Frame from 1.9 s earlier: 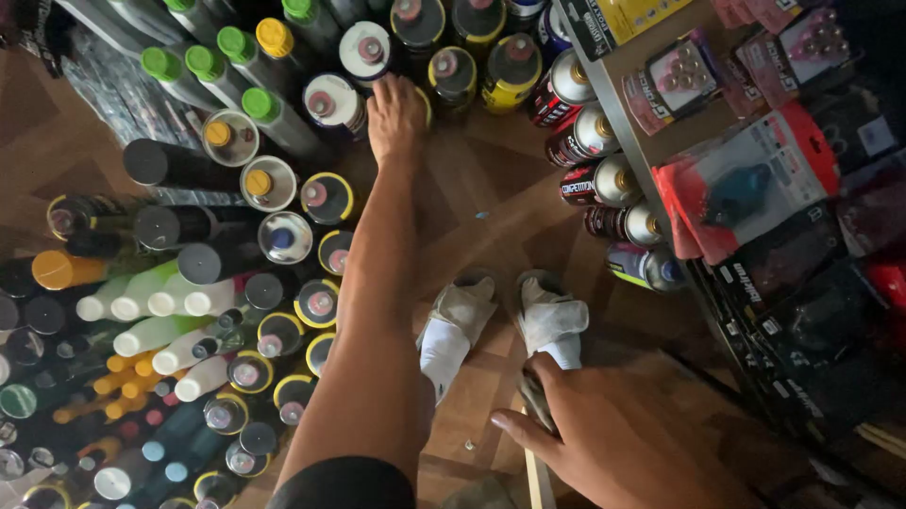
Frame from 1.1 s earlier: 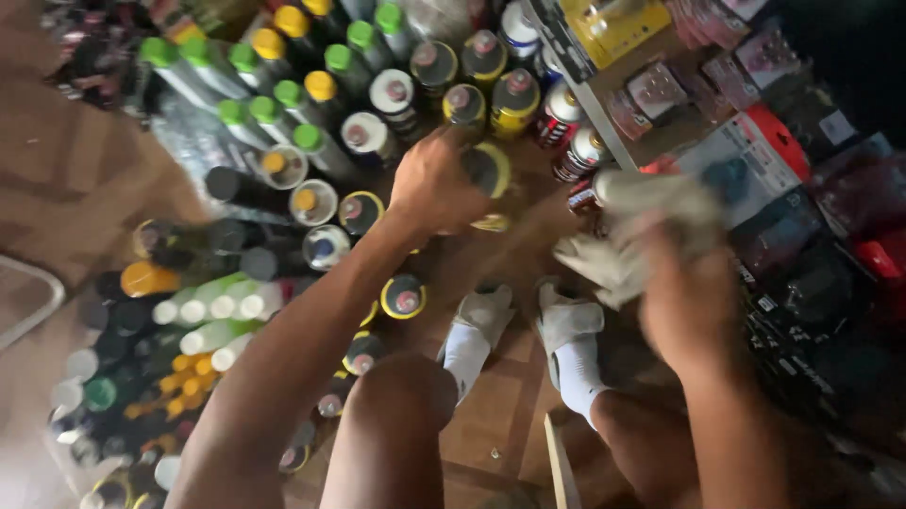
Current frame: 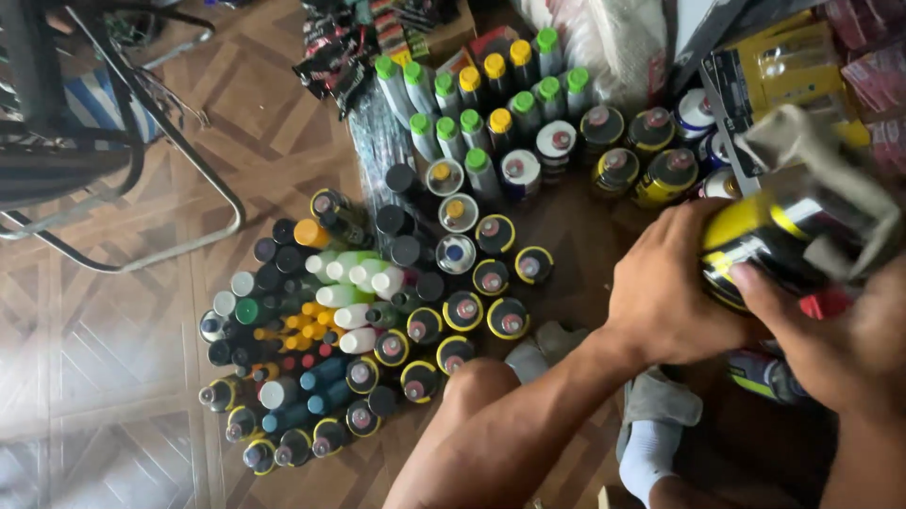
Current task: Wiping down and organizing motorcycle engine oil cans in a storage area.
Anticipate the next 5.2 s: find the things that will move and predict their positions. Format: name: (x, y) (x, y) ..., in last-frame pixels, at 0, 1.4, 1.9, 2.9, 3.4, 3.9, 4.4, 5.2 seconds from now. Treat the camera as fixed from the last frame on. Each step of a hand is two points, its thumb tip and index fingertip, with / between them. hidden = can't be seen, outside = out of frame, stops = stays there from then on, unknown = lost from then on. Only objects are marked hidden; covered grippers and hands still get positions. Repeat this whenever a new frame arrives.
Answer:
yellow and black oil can: (757, 247) (745, 250) (710, 245) (770, 273) (768, 265) (738, 236) (713, 238) (702, 265)
grey wiping rag: (821, 177) (839, 255) (733, 224) (815, 216) (831, 212) (803, 255) (797, 242) (775, 232)
left hand: (763, 307)/(724, 218) (776, 318)/(708, 222) (735, 276)/(690, 223) (781, 350)/(742, 220) (754, 300)/(727, 225) (750, 258)/(695, 199) (742, 257)/(678, 182) (720, 226)/(706, 198)
right hand: (743, 271)/(785, 209) (768, 276)/(848, 234) (733, 260)/(751, 222) (800, 288)/(828, 203) (741, 272)/(798, 230) (746, 275)/(796, 289) (753, 277)/(766, 219) (760, 288)/(754, 224)

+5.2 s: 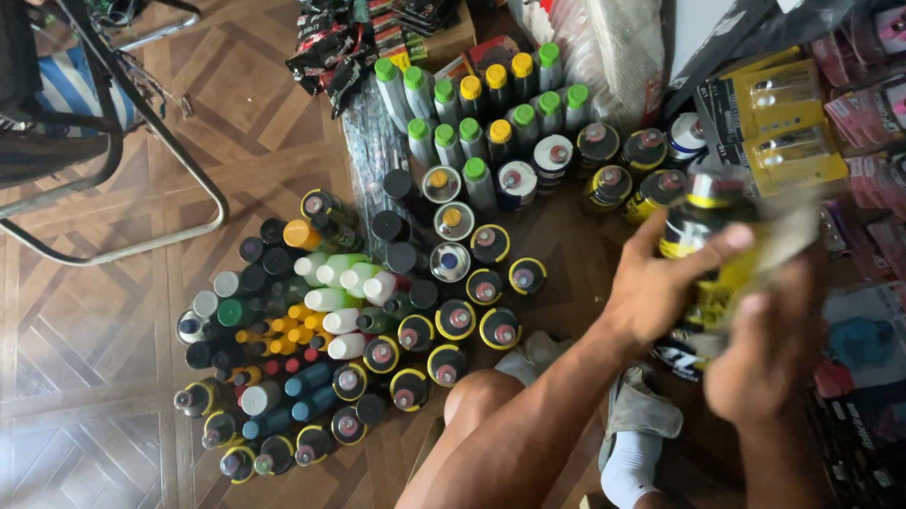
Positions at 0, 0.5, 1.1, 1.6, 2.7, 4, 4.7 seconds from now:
yellow and black oil can: (704, 276) (689, 256) (667, 246) (687, 284) (668, 263) (777, 338) (733, 274)
grey wiping rag: (779, 247) (695, 284) (704, 293) (748, 274) (758, 354) (834, 355) (777, 321)
left hand: (726, 239)/(709, 212) (706, 215)/(694, 221) (649, 195)/(691, 201) (676, 227)/(700, 223) (569, 204)/(664, 189) (751, 283)/(778, 303) (688, 214)/(728, 232)
right hand: (762, 299)/(757, 238) (708, 316)/(710, 278) (724, 305)/(765, 278) (734, 313)/(735, 292) (714, 348)/(717, 296) (891, 330)/(887, 280) (766, 324)/(830, 268)

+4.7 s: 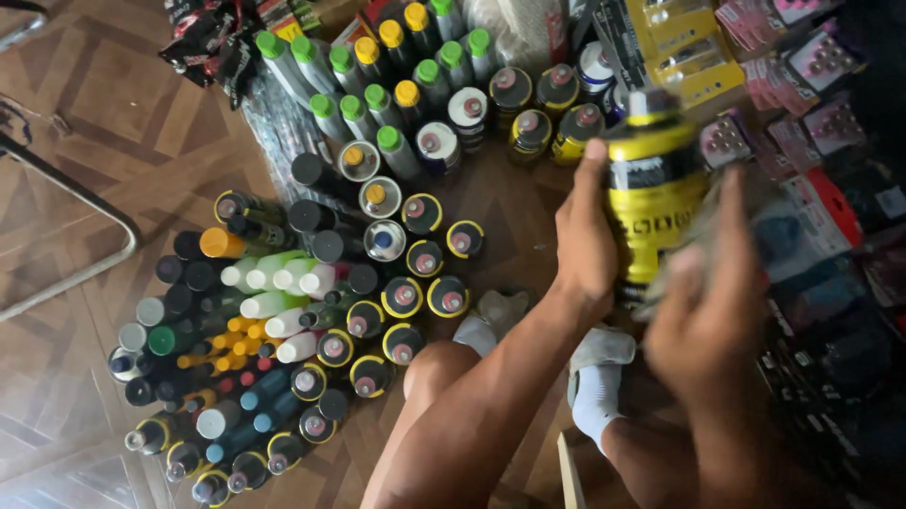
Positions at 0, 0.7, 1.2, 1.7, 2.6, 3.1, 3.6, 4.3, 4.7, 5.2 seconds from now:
yellow and black oil can: (654, 205) (655, 198) (631, 189) (623, 193) (625, 181) (580, 161) (626, 203) (636, 182) (700, 279) (677, 253)
grey wiping rag: (694, 247) (673, 208) (659, 210) (679, 273) (691, 257) (601, 216) (651, 256) (650, 222) (762, 181) (739, 163)
left hand: (598, 153)/(644, 162) (605, 150)/(644, 166) (587, 145)/(628, 159) (552, 143)/(609, 136) (540, 155)/(595, 141) (550, 159)/(561, 148) (589, 157)/(601, 159) (616, 163)/(601, 174) (679, 214)/(706, 239) (674, 210)/(652, 190)
right hand: (684, 252)/(734, 183) (662, 213)/(709, 147) (651, 228)/(682, 168) (703, 219)/(675, 221) (729, 217)/(699, 215) (584, 265)/(604, 203) (658, 237)/(676, 179) (625, 234)/(701, 172) (818, 208)/(748, 189) (703, 232)/(785, 151)

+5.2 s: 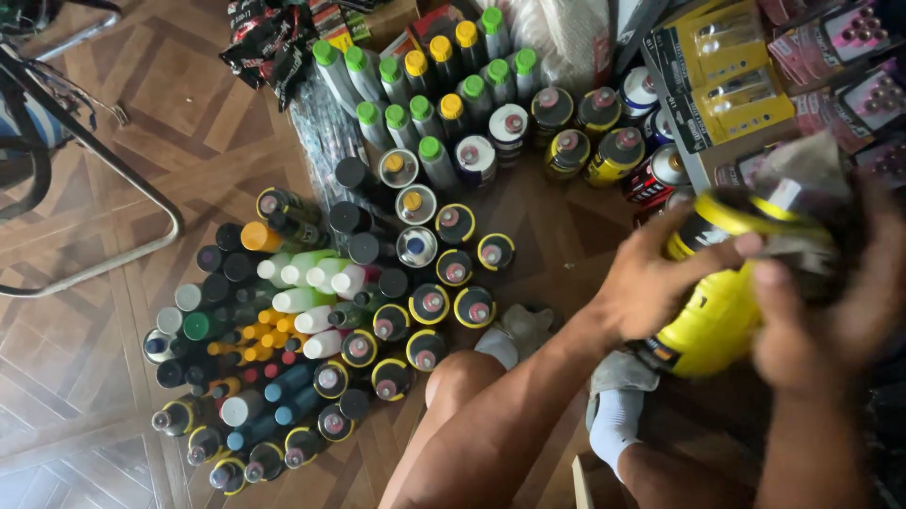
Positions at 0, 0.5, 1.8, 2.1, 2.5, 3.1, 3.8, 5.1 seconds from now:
yellow and black oil can: (729, 283) (723, 280) (694, 228) (696, 211) (664, 208) (533, 172) (500, 212) (503, 220)
grey wiping rag: (810, 198) (851, 216) (757, 257) (681, 321) (759, 264) (771, 291) (749, 287) (731, 308)
left hand: (735, 240)/(704, 215) (776, 245)/(736, 226) (712, 198)/(681, 184) (710, 259)/(666, 162) (682, 253)/(649, 148) (535, 195)/(545, 140) (525, 218)/(533, 211) (582, 153)/(574, 142)
right hand: (764, 266)/(860, 189) (813, 221)/(842, 199) (708, 297)/(773, 212) (753, 257)/(687, 232) (764, 236)/(778, 232) (788, 273)/(789, 263) (758, 271)/(764, 268) (722, 302)/(725, 280)

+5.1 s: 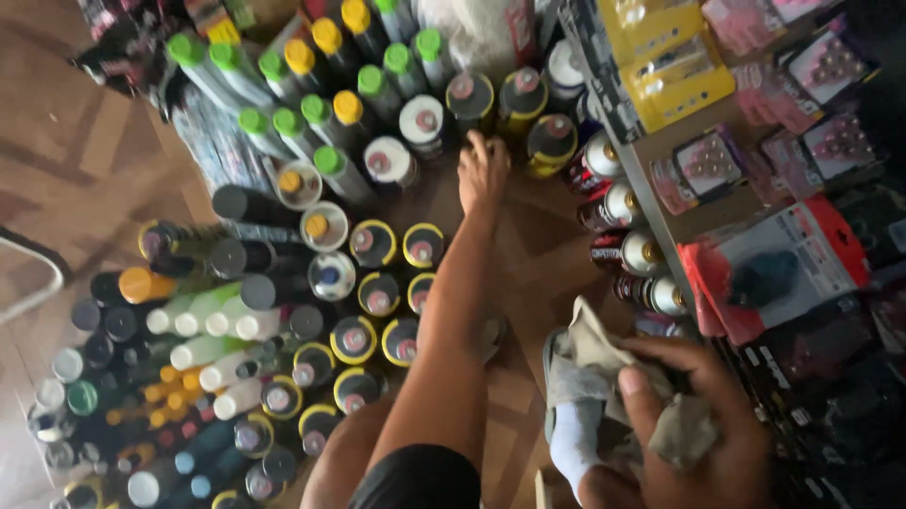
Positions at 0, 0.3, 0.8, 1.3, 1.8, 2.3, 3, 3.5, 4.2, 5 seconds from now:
yellow and black oil can: (486, 153) (486, 186) (689, 481) (499, 308) (499, 250) (501, 258) (589, 315) (596, 315) (631, 334) (609, 368)
grey wiping rag: (637, 389) (624, 360) (664, 381) (595, 349) (526, 335) (503, 248) (646, 217) (670, 202) (694, 290) (669, 235)
left hand: (499, 152)/(488, 141) (494, 200)/(491, 167) (691, 445)/(633, 197) (532, 276)/(498, 232) (510, 210)/(520, 176) (448, 202)/(512, 173) (586, 268)/(589, 213) (566, 251)/(587, 214) (648, 299)/(629, 250) (599, 265)/(648, 281)
right hand: (626, 382)/(629, 350) (627, 357)/(635, 331) (772, 283)/(679, 228) (566, 389)/(589, 307) (467, 429)/(514, 329) (502, 339)/(523, 261) (627, 267)/(680, 220) (681, 268)/(658, 209) (673, 272)/(683, 238) unknown

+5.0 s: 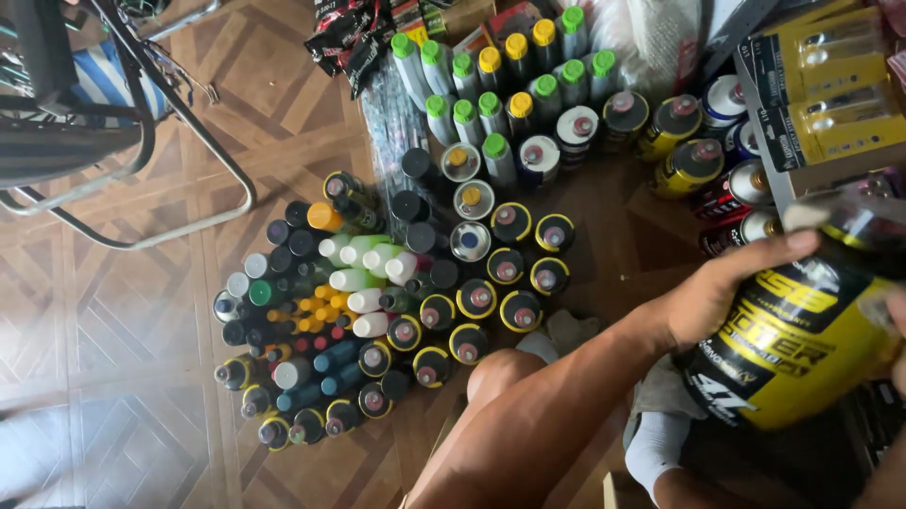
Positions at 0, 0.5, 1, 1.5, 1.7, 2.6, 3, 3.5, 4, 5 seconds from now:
yellow and black oil can: (790, 325) (772, 297) (778, 344) (744, 236) (732, 237) (756, 239) (792, 226) (836, 304) (789, 272) (782, 273)
grey wiping rag: (867, 232) (854, 209) (805, 223) (832, 257) (745, 208) (756, 366) (891, 301) outside (831, 257) outside
left hand: (796, 241)/(830, 273) (778, 218)/(786, 242) (782, 230)/(782, 260) (681, 168)/(729, 172) (711, 179)/(738, 187) (672, 164)/(751, 155) (708, 176)/(782, 173) (807, 244)/(831, 258) (725, 199)/(785, 210) (724, 198)/(778, 211)

